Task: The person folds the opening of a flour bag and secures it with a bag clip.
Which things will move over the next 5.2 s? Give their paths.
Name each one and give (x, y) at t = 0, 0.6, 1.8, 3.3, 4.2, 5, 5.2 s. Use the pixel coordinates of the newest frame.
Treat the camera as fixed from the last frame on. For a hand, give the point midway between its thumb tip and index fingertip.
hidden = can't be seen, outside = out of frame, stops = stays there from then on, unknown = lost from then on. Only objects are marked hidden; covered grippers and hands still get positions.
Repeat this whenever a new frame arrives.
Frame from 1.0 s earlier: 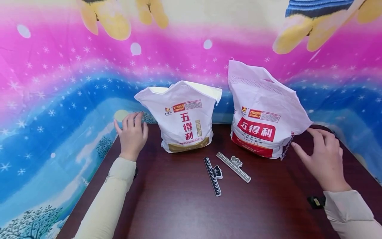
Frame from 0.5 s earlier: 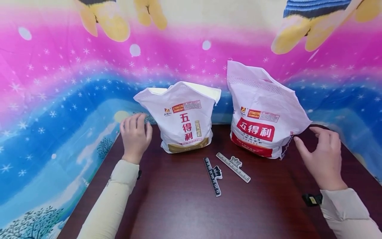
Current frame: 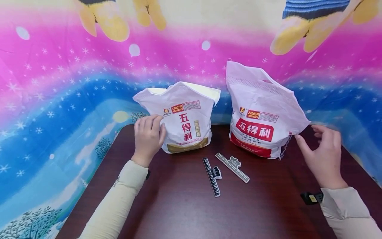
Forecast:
left hand: (164, 120) (191, 123) (247, 109) (266, 84) (279, 85) stops
right hand: (309, 133) (308, 129) (308, 127) (300, 127) (298, 125) stops

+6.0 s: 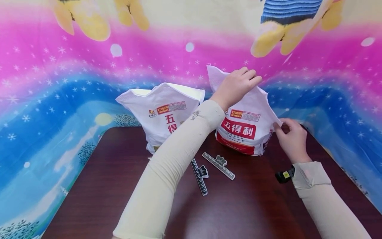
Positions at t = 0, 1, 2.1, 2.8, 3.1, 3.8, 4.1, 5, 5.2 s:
left hand: (259, 83) (259, 83) (259, 85) (260, 85) (267, 90) (268, 104) (267, 107) (262, 106) (260, 104)
right hand: (277, 122) (277, 112) (267, 112) (266, 112) (266, 112) (266, 113) (266, 113) (266, 116) (268, 117)

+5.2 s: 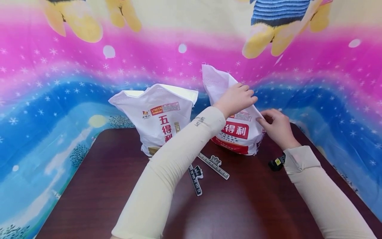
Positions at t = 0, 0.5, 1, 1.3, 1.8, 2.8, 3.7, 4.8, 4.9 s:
left hand: (252, 104) (249, 98) (244, 92) (244, 91) (241, 86) (238, 89) (237, 91) (240, 87) (240, 87)
right hand: (260, 117) (263, 120) (267, 125) (267, 126) (266, 125) (265, 124) (256, 122) (221, 151) (219, 153)

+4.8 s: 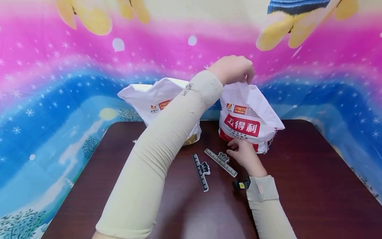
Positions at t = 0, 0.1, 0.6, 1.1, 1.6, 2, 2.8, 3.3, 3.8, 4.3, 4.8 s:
clear piano-key bag clip: (221, 162) (221, 162) (221, 162) (222, 163) (223, 163) (225, 164) (227, 165) (228, 165) (231, 163) (233, 159) (234, 151)
right hand: (230, 148) (227, 150) (224, 155) (226, 156) (226, 157) (227, 158) (228, 158) (230, 159) (231, 158) (236, 157) (236, 149)

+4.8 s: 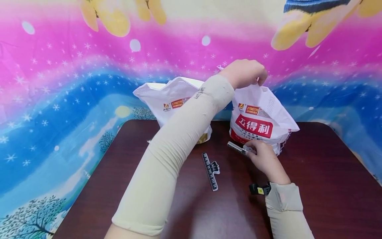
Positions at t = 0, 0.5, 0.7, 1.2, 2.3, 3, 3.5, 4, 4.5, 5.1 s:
clear piano-key bag clip: (245, 151) (244, 144) (244, 142) (247, 135) (252, 130) (256, 129) (260, 125) (263, 122) (272, 116) (284, 110)
right hand: (247, 149) (248, 143) (250, 141) (253, 134) (259, 130) (265, 127) (272, 124) (276, 121) (285, 115) (299, 107)

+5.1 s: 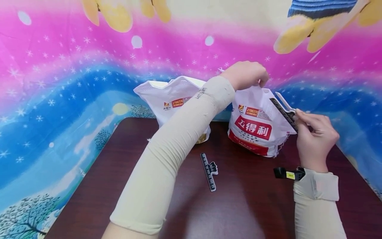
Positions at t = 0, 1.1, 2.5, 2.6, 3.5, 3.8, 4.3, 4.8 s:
right hand: (301, 111) (301, 111) (291, 110) stops

